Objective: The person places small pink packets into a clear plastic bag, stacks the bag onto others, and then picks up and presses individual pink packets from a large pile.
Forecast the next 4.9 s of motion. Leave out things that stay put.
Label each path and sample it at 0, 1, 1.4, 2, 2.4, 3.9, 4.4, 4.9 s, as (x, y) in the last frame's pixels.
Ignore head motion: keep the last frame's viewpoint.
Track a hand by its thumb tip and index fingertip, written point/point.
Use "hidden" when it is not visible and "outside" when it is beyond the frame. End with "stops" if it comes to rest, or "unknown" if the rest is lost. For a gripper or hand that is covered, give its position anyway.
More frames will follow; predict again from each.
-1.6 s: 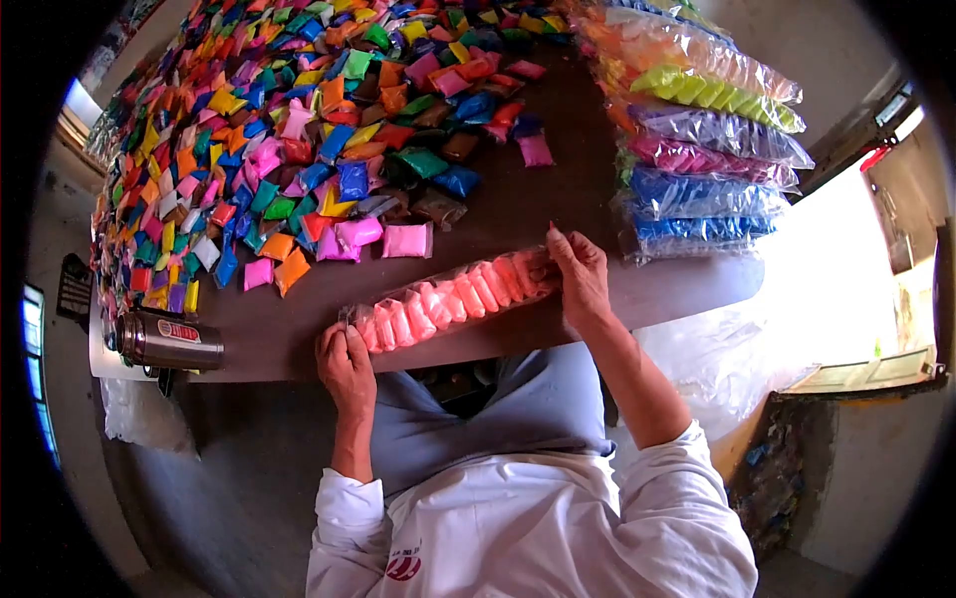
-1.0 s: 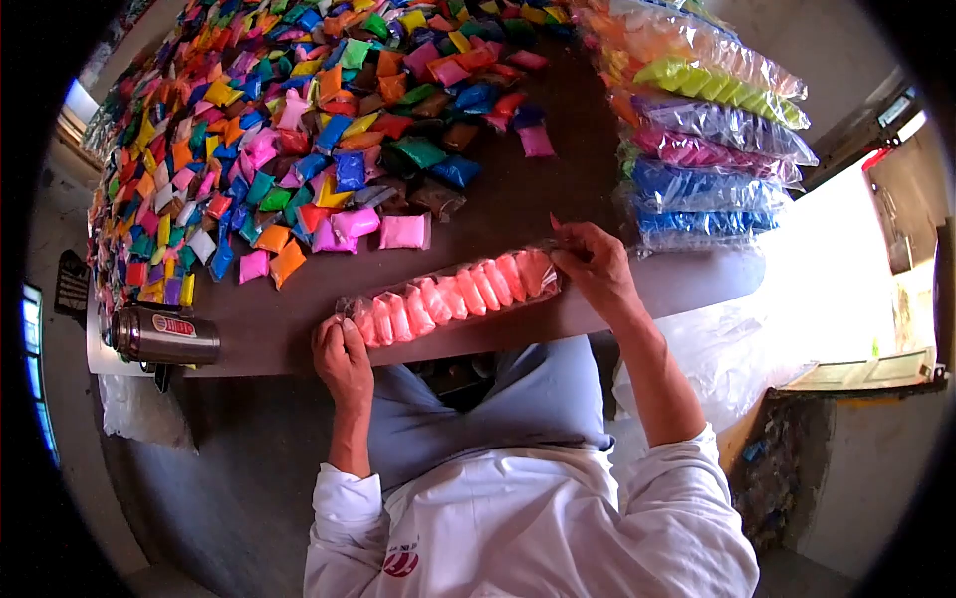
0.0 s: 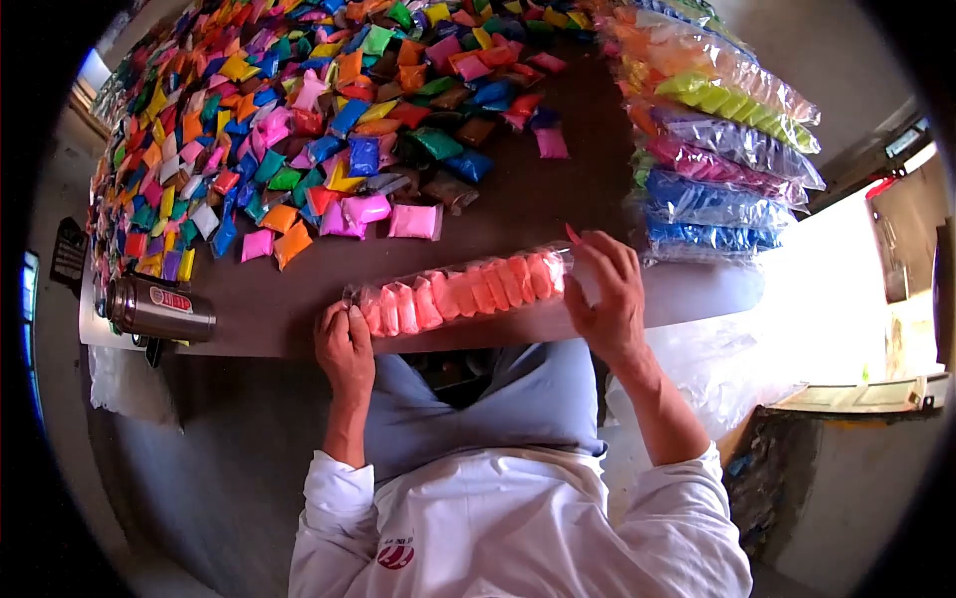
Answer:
clear plastic bag of coral-pink packets: (460, 292) (449, 297) (445, 296) (435, 296) (457, 293) (456, 285) (454, 274) (441, 270)
left hand: (353, 310)/(352, 310) (355, 312)/(353, 310) (358, 312)/(358, 316) (360, 315)/(356, 323) (357, 316)/(358, 319) (343, 317)/(354, 327) (344, 319)/(352, 320) (337, 331)/(348, 337)
right hand: (572, 278)/(577, 242) (456, 323)/(446, 287) (456, 320)/(449, 293) (460, 318)/(456, 295) (456, 325)/(442, 288) (445, 262)/(454, 256) (429, 263)/(435, 244) (440, 271)/(443, 248)

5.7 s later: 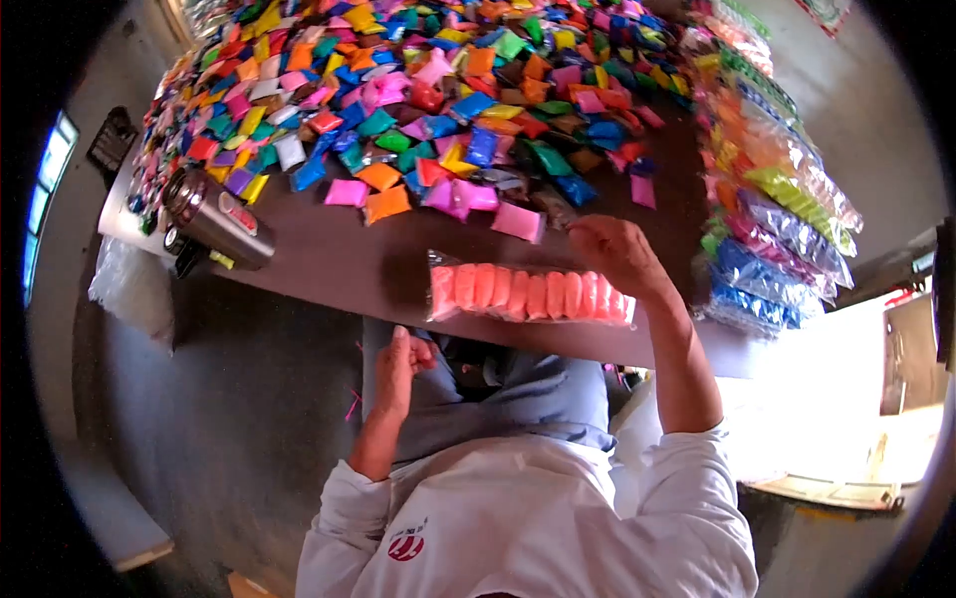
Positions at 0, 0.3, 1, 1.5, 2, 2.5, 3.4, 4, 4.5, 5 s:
clear plastic bag of coral-pink packets: (529, 293) (529, 293) (483, 318) (491, 313) (485, 317) (482, 316) (653, 224) (840, 143) (804, 158) (799, 148)
left hand: (393, 327)/(421, 353) (393, 309)/(421, 339) (414, 343)/(420, 337) (409, 346)/(412, 339) (404, 342)/(408, 340) (388, 339)/(393, 340) (527, 194)/(511, 194) (806, 81)/(795, 102) (748, 94)/(735, 119) (753, 123)/(732, 149)
right hand: (575, 241)/(574, 231) (593, 288)/(593, 269) (562, 279)/(559, 257) (608, 294)/(616, 312) (604, 296)/(608, 295) (582, 303)/(590, 303) (783, 257)/(786, 257) (888, 187)/(883, 197) (860, 188)/(856, 200) (855, 182)/(851, 179)

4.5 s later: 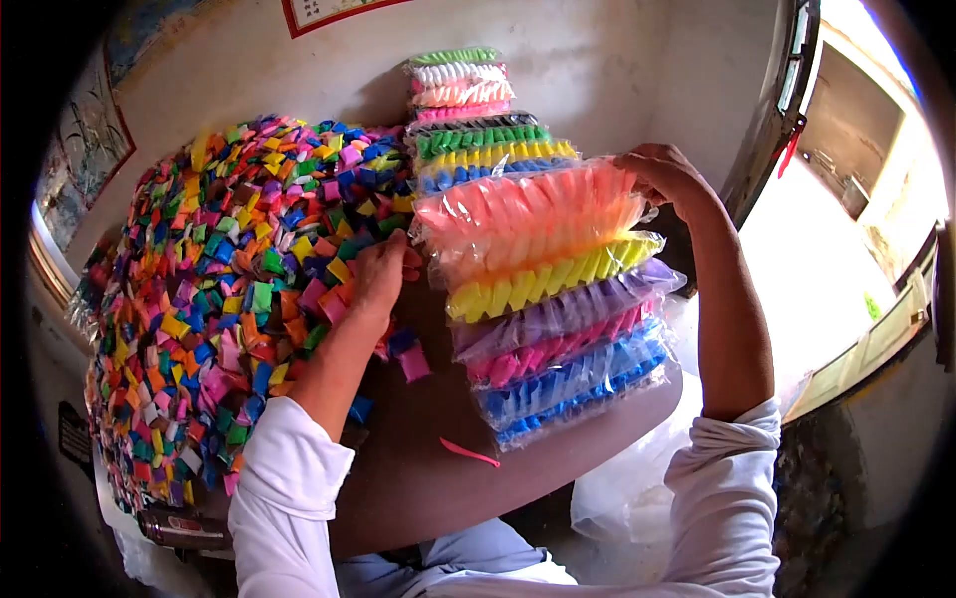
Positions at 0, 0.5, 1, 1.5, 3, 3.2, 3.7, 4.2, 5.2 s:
clear plastic bag of coral-pink packets: (526, 202) (519, 193) (500, 202) stops
left hand: (398, 223)/(412, 255) (386, 285)/(397, 321) (403, 476)/(411, 494) (408, 487)/(410, 486) (292, 534)/(292, 536) (290, 530)/(291, 538) (285, 510)/(287, 520) stops
right hand: (617, 161)/(627, 175) (602, 163)/(603, 160) (523, 157)/(532, 118) (532, 244)/(529, 228) (425, 489)/(425, 480) (377, 494)/(372, 475) (295, 466)/(282, 433) (301, 448)/(290, 428) (313, 433)/(297, 411)

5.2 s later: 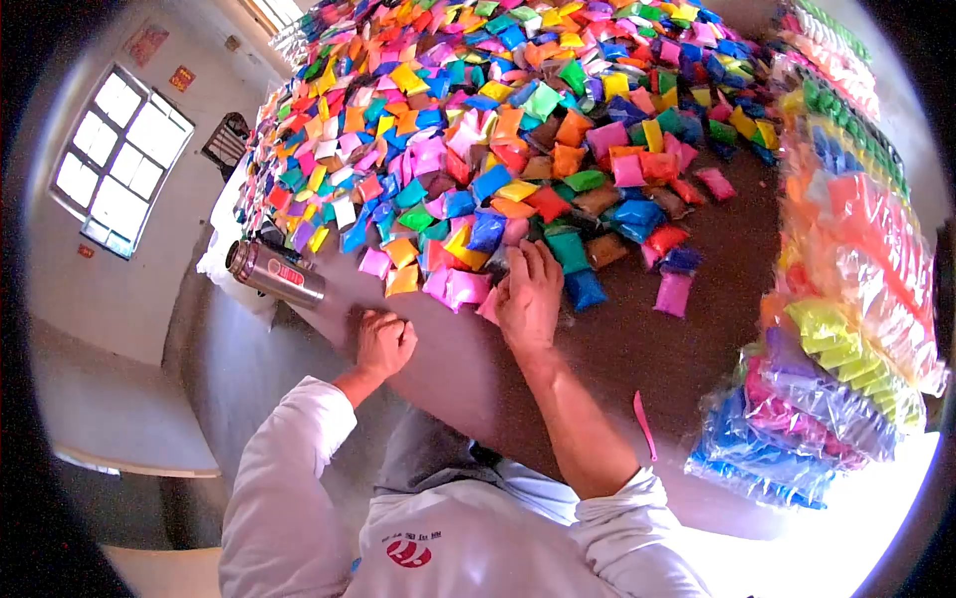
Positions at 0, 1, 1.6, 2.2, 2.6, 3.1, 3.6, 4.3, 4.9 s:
small pink packet: (469, 287) (469, 287) (469, 287) (474, 271) (432, 319) stops
left hand: (410, 327)/(399, 338) (410, 326)/(400, 337) (410, 325)/(401, 337) (410, 325)/(400, 337) (409, 324)/(399, 334) (401, 317)/(408, 335) (422, 332)/(420, 337) (417, 333)/(429, 349) (421, 335)/(426, 349)
right hand: (512, 282)/(515, 249) (478, 298)/(475, 275) (470, 320)/(457, 309) (478, 281)/(474, 262) (435, 306)/(429, 309) (437, 315)/(440, 302) (422, 325)/(424, 314) (417, 320)/(420, 330) (417, 322)/(423, 329)

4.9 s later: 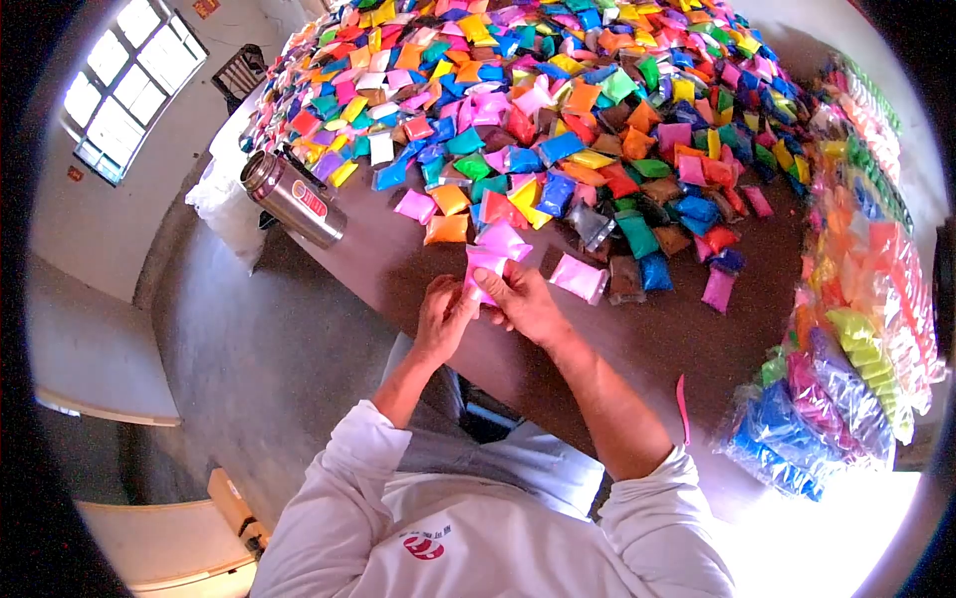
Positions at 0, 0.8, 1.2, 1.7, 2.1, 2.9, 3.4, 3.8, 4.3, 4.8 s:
small pink packet: (484, 272) (483, 279) (487, 281) (487, 287) (488, 285) (491, 286) (488, 284) (495, 276) (418, 249) (375, 237)
left hand: (474, 290)/(471, 307) (482, 300)/(483, 301) (476, 299)/(477, 295) (482, 302)/(481, 300) (477, 294)/(476, 298) (483, 303)/(480, 306) (478, 300)/(480, 307) (493, 312)/(487, 311) (493, 323)/(489, 315) (497, 318)/(488, 289)
right hand: (478, 274)/(475, 284) (484, 277)/(479, 276) (479, 285)/(478, 278) (478, 288)/(479, 291) (482, 284)/(479, 293) (475, 293)/(480, 300) (475, 283)/(482, 306) (493, 266)/(491, 285) (419, 246)/(428, 236) (372, 234)/(392, 223)

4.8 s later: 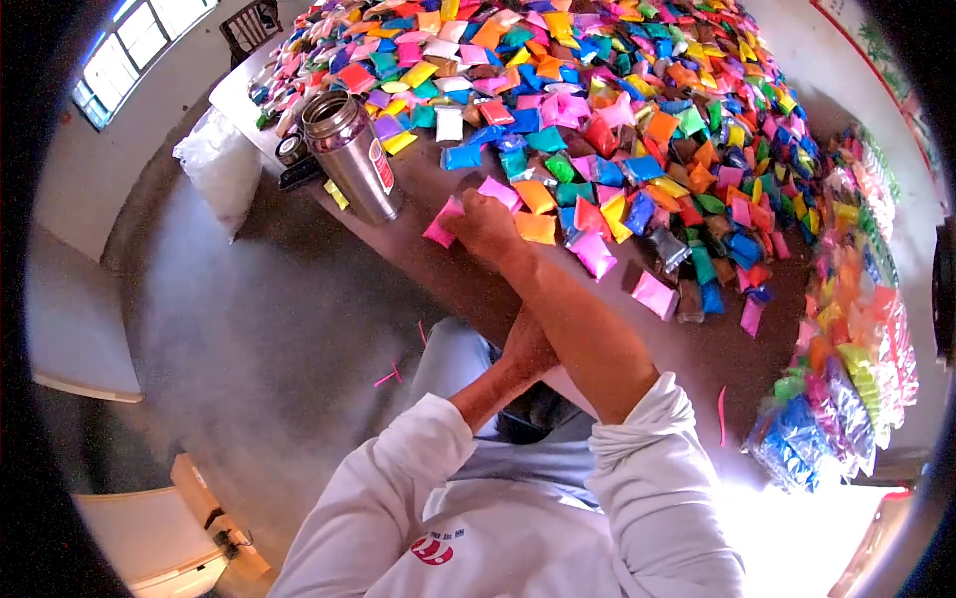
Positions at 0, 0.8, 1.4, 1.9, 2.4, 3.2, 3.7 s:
small pink packet: (499, 193) (484, 177) (621, 315) (605, 311) (601, 319) (602, 306) (605, 310)
left hand: (587, 327)/(580, 298) (592, 316)/(585, 299) (595, 326)/(573, 331) (582, 335)/(574, 322) (583, 332)/(569, 325) (587, 318)/(574, 323) (592, 323)/(578, 329)
right hand: (442, 219)/(463, 210) (476, 194)/(495, 171) (612, 326)/(619, 302) (601, 322)/(592, 297) (598, 321)/(596, 316) (614, 307)/(599, 294) (601, 315)/(594, 303)

